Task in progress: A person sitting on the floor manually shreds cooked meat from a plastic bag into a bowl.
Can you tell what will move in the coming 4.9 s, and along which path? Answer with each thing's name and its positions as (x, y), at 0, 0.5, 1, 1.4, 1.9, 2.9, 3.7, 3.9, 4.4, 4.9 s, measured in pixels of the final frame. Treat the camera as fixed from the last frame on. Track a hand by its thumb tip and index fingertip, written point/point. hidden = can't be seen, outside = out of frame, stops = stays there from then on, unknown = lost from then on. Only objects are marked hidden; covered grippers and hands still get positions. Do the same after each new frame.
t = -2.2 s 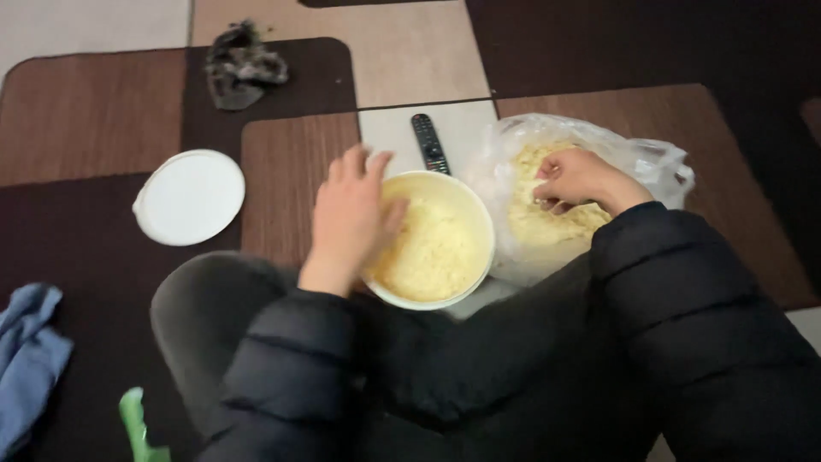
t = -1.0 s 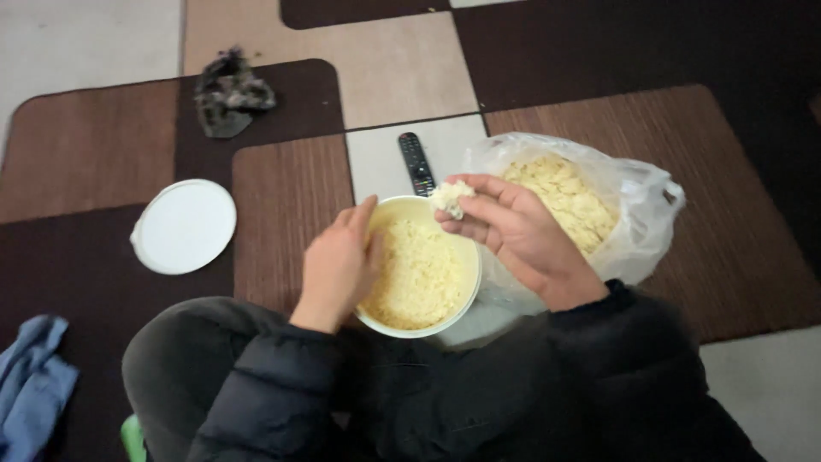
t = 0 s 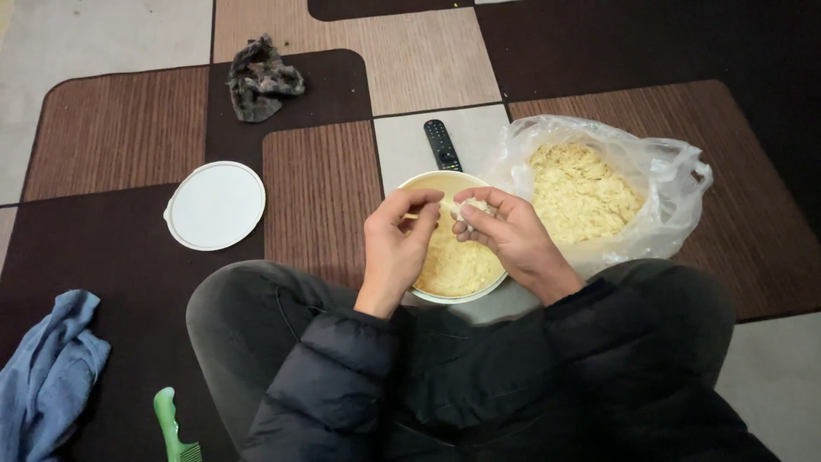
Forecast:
left hand: (433, 209)/(438, 196) (435, 206)/(437, 206) (435, 203)/(438, 204) (412, 193)/(417, 195) (449, 215)/(448, 211) (430, 199)/(435, 201) (428, 200)/(433, 198) (438, 205)/(436, 194) (425, 199)/(428, 201) (453, 217)/(451, 212)
right hand: (463, 207)/(458, 194) (461, 209)/(457, 195) (460, 209)/(457, 194) (477, 194)/(469, 185) (460, 211)/(457, 190) (463, 205)/(464, 192) (463, 204)/(464, 192) (463, 203)/(464, 190) (465, 200)/(465, 190) (469, 196)/(457, 192)

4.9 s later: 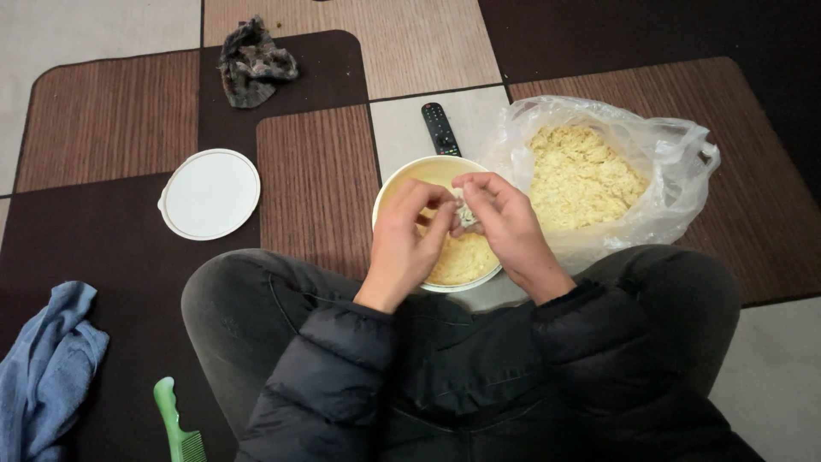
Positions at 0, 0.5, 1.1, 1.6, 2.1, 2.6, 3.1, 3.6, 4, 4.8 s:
left hand: (452, 209)/(451, 203) (447, 203)/(446, 204) (438, 197)/(436, 197) (428, 196)/(423, 183) (443, 202)/(444, 200) (434, 196)/(435, 194) (428, 191)/(431, 194) (441, 196)/(439, 187) (440, 200)/(442, 200) (445, 201)/(445, 203)

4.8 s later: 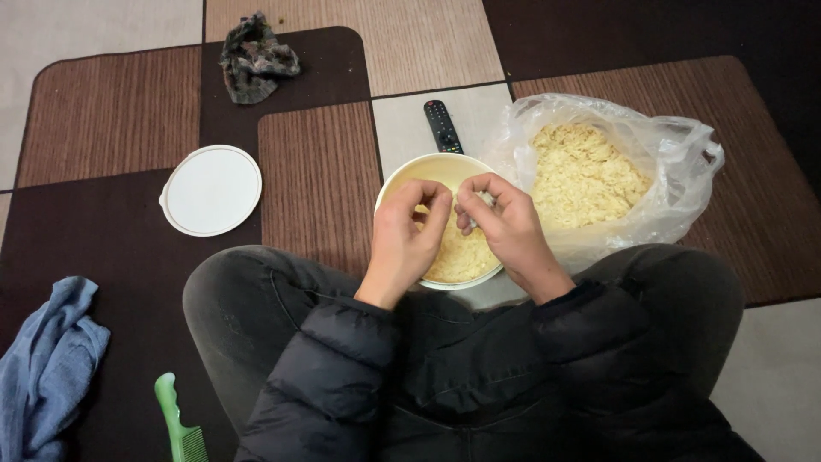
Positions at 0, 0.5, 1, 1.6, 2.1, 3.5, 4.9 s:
left hand: (447, 200)/(446, 202) (446, 201)/(446, 203) (429, 187)/(433, 190) (442, 197)/(441, 200) (429, 189)/(431, 191) (444, 201)/(440, 204) (418, 183)/(429, 194)
right hand: (461, 194)/(459, 196) (456, 199)/(457, 202) (474, 181)/(466, 192) (459, 195)/(459, 199) (465, 191)/(464, 199) (460, 193)/(457, 200) (472, 185)/(463, 196)

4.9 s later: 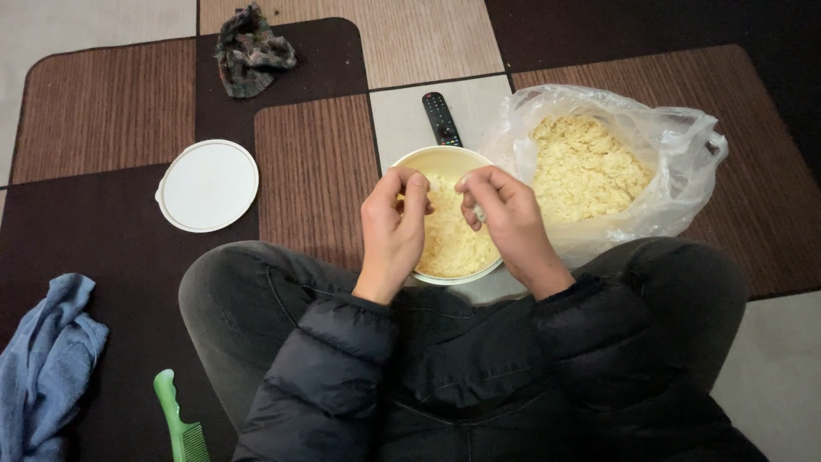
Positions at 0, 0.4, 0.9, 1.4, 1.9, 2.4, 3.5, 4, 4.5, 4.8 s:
clump of pale shredded meat: (480, 208) (479, 202) (464, 199) (457, 202) (469, 195) (471, 196) (465, 201) (466, 200) (465, 206) (469, 208)
left hand: (415, 178)/(427, 190) (464, 203)/(451, 182) (444, 197)/(448, 197) (441, 193)/(438, 194) (430, 190)/(434, 171) (432, 188)/(433, 188) (437, 194)/(437, 182) (432, 192)/(436, 187) (444, 194)/(445, 201) (434, 186)/(436, 187)
right hand: (470, 180)/(461, 190) (498, 160)/(470, 156) (461, 198)/(448, 172) (463, 189)/(445, 181) (458, 193)/(455, 176) (460, 191)/(453, 178) (470, 192)/(451, 172) (458, 201)/(451, 176) (461, 199)/(452, 174) (462, 196)/(447, 181)

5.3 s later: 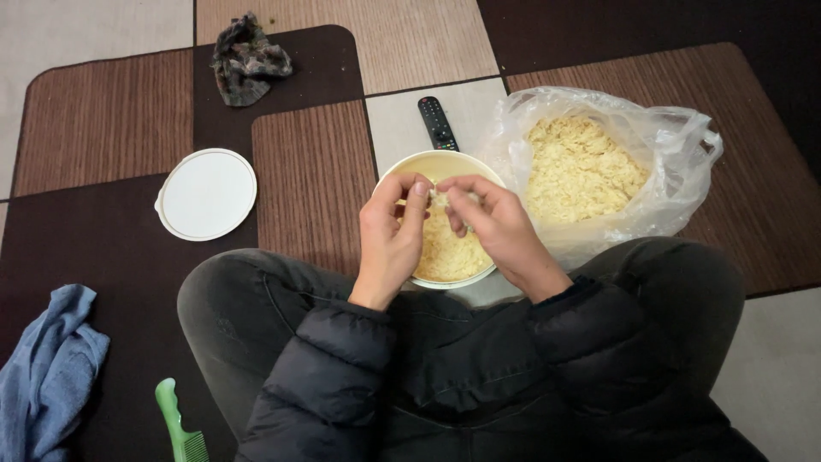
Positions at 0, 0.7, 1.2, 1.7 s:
left hand: (420, 185)/(430, 187) (447, 205)/(444, 206) (437, 193)/(434, 186) (433, 201)/(431, 196)
right hand: (451, 194)/(440, 189) (462, 182)/(458, 182) (463, 180)/(460, 183) (462, 191)/(453, 192)

